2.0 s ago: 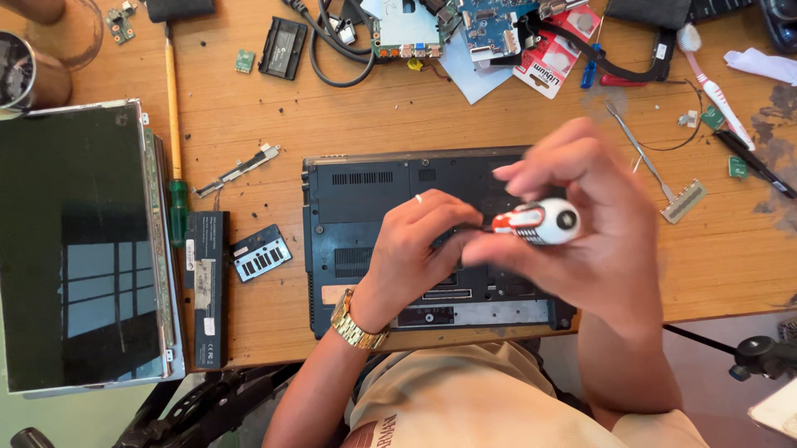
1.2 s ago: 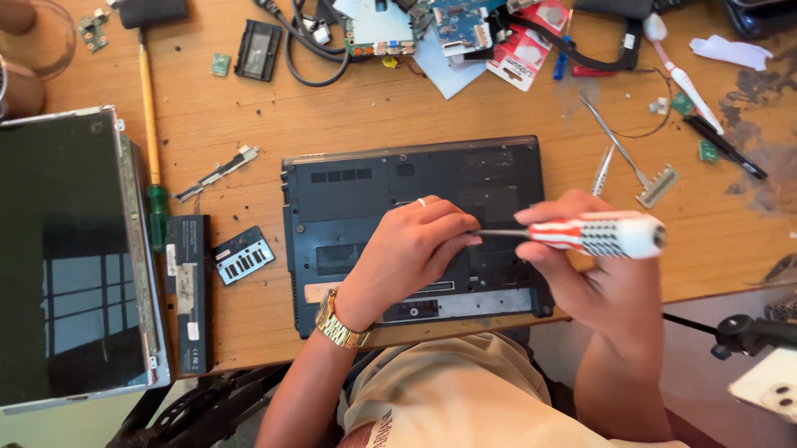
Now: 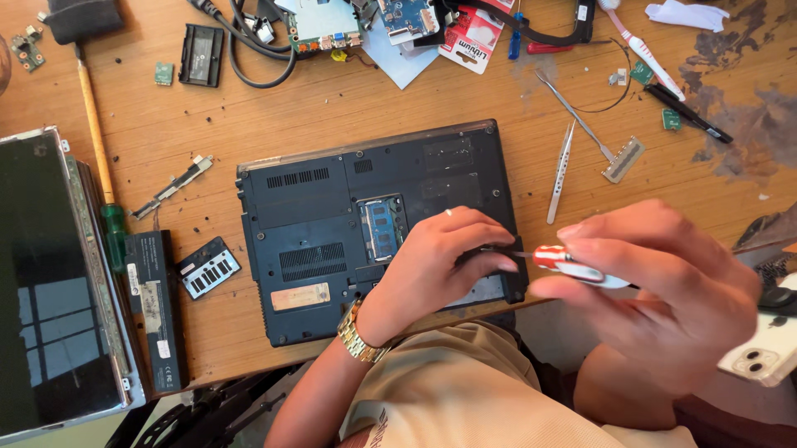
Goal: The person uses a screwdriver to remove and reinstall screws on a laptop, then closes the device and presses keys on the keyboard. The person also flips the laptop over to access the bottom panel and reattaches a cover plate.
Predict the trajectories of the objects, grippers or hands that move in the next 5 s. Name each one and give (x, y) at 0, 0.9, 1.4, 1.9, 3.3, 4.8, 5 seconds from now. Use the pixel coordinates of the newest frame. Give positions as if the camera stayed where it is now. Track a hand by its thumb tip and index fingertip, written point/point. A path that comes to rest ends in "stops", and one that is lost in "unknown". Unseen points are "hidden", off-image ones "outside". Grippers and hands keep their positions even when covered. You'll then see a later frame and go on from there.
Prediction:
screwdriver with stars-and-stripes handle: (567, 263) (579, 254) (586, 258) (611, 241) (584, 278) (558, 256) (558, 257)
left hand: (507, 266)/(508, 243) (513, 268)/(526, 248) (509, 262)/(524, 246) (509, 261)/(536, 244) (448, 313)/(449, 263) (368, 304)/(351, 283) (320, 296)/(302, 280)
right hand: (533, 283)/(586, 235) (536, 278)/(607, 213) (550, 270)/(595, 211) (612, 273)/(637, 224) (630, 316)/(625, 267) (587, 311)/(562, 239) (580, 302)/(559, 246)

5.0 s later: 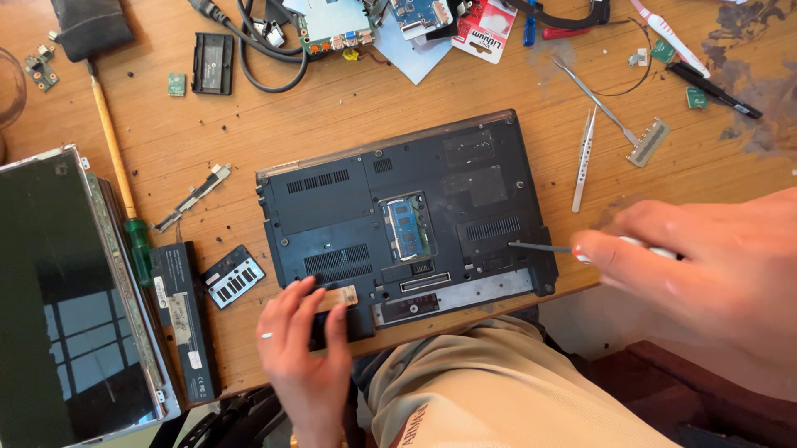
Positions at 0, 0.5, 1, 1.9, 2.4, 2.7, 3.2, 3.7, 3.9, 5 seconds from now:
screwdriver with stars-and-stripes handle: (583, 251) (433, 258) (260, 304) hidden hidden (129, 369) hidden hidden hidden (560, 178)
small vented memory cover plate: (232, 275) (232, 275) (232, 275) (232, 275) (232, 275) (232, 275) (232, 275) (232, 275) (232, 275) (253, 279)
left hand: (339, 307)/(319, 292) (294, 306)/(270, 292) (301, 301)/(274, 283) (280, 301)/(258, 288) (288, 300)/(277, 307) (290, 300)/(276, 300) (283, 300)/(263, 314) (292, 307)/(237, 305) (289, 297)/(256, 299) (262, 297)/(217, 274)
right hand: (610, 297)/(584, 241) (466, 300)/(461, 246) (287, 328)/(276, 284) (260, 334)/(224, 296) (269, 316)/(227, 301) (187, 392)/(128, 369) (189, 397)/(142, 372) (193, 383)/(161, 353) (195, 389)/(168, 359) (595, 252)/(589, 240)

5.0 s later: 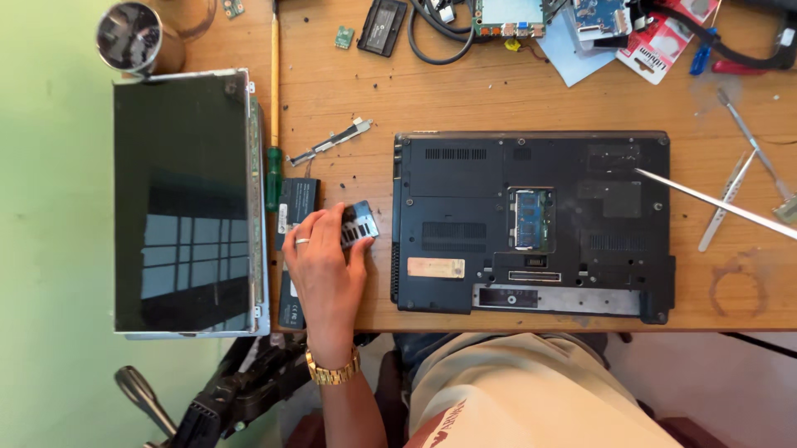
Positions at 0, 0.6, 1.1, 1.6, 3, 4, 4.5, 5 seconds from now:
screwdriver with stars-and-stripes handle: (725, 207) (719, 222) (728, 126) (723, 128) (702, 151) (703, 140) (730, 158) (771, 184)
small vented memory cover plate: (357, 224) (361, 227) (367, 231) (349, 221) (336, 203) (321, 211) (319, 217) (337, 223)
left hand: (368, 240)/(340, 207) (364, 250)/(331, 209) (361, 252)/(333, 215) (343, 238)/(324, 222) (329, 215)/(318, 217) (318, 235)/(298, 221) (309, 241)/(293, 223) (339, 246)/(329, 245)
right hand: (745, 293)/(738, 281) (769, 332)/(758, 325) (750, 283)/(736, 279) (752, 270)/(734, 267) (759, 265)/(728, 263) (761, 260)/(729, 258) unknown

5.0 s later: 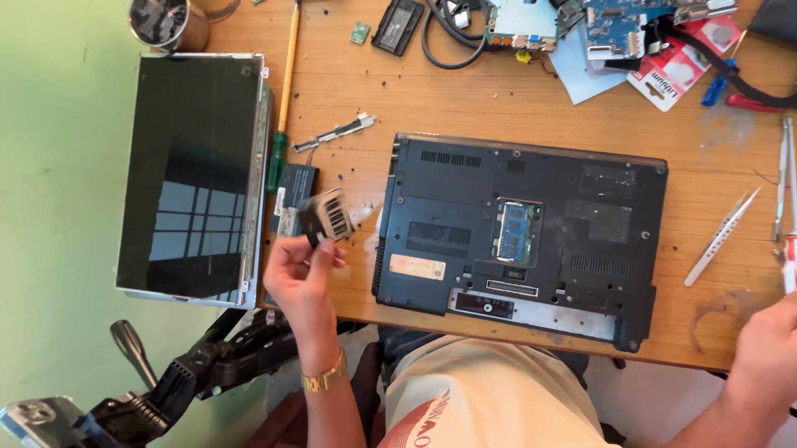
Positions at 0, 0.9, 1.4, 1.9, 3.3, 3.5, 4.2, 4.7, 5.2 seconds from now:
small vented memory cover plate: (326, 218) (514, 291) (477, 283) (532, 229) (512, 224) stops
left hand: (329, 240)/(319, 237) (480, 296)/(480, 265) (488, 283)/(482, 266) (457, 258)/(445, 231) (501, 285)/(498, 248) (501, 281)/(499, 249) (512, 281)/(510, 238) (514, 278)/(512, 238) (522, 282)/(520, 227)
right hand: outside/(788, 281) (545, 282)/(546, 257) (568, 268)/(592, 229) (542, 226)/(561, 189) (507, 209)/(539, 209) (583, 180)/(599, 199) (562, 250)/(537, 215) (558, 294)/(531, 253) (555, 287)/(530, 255)

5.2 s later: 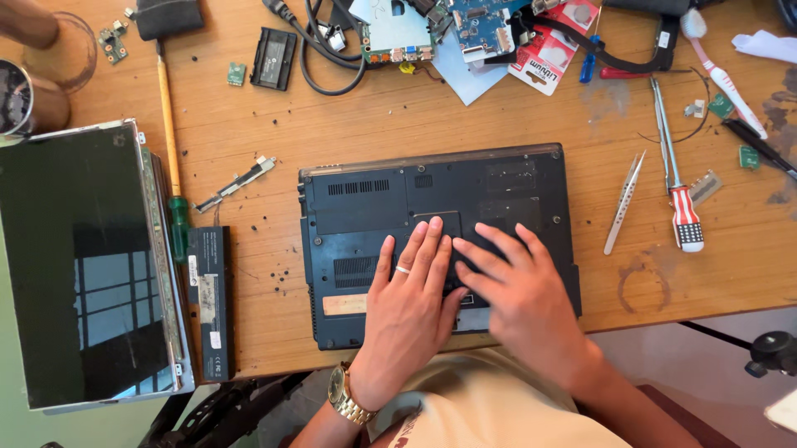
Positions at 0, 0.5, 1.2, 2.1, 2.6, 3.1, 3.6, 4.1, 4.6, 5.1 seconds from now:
screwdriver with stars-and-stripes handle: (677, 189) (677, 189) (720, 238) (555, 227) (531, 244) (487, 192) (492, 210) (514, 227) (503, 210) (511, 220)
left hand: (460, 290)/(445, 237) (394, 282)/(394, 272) (395, 286)/(389, 276) (397, 289)/(386, 278) (399, 290)/(389, 279) (481, 239)/(454, 227) (466, 238)/(464, 233) (469, 247)/(458, 233) (461, 243)/(465, 231) (457, 244)/(467, 236)
right hand: (491, 286)/(461, 261) (668, 228)/(697, 223) (776, 252)/(769, 236) (565, 252)/(591, 194) (545, 260)/(559, 209) (496, 187)/(463, 187) (492, 245)/(464, 216) (474, 247)/(493, 231) (468, 254)/(462, 235) (468, 259)/(477, 240)

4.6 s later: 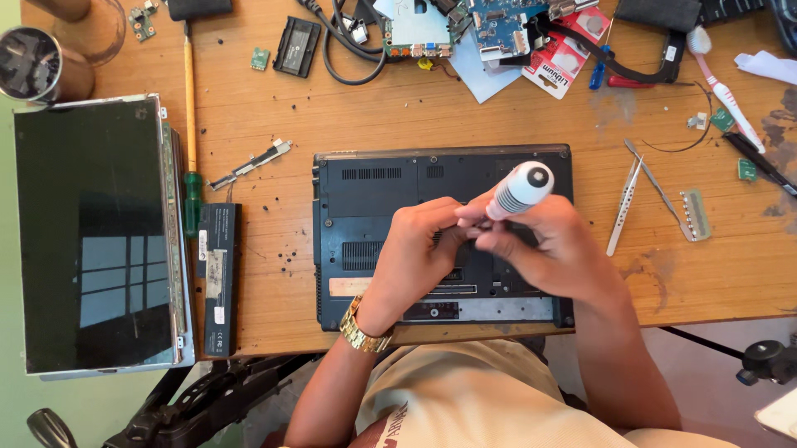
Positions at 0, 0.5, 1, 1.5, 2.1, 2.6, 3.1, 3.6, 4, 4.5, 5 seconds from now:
screwdriver with stars-and-stripes handle: (513, 195) (520, 203) (507, 243) (491, 234) (541, 238) (547, 218) (717, 142) (719, 163) stops
black laptop: (443, 238) (443, 238) (443, 238) (443, 238) (443, 238) (443, 238) (443, 238) (443, 238) (456, 225) (465, 209) (491, 203)
left hand: (470, 233)/(475, 220) (466, 234)/(477, 225) (466, 241)/(467, 230) (455, 233)/(468, 229) (474, 244)/(482, 233) (485, 227)/(492, 214) (314, 260)/(295, 237) (307, 266)/(304, 237) (312, 223)/(334, 210) (331, 244)/(320, 221) (298, 228)/(256, 178)
right hand: (478, 239)/(473, 220) (478, 242)/(488, 225) (470, 253)/(475, 237) (467, 237)/(463, 230) (507, 254)/(505, 234) (526, 235)/(522, 211) (705, 175)/(727, 155) (553, 241)/(587, 202) (565, 262)/(587, 204) (591, 219)/(629, 159) (608, 216)/(678, 170)

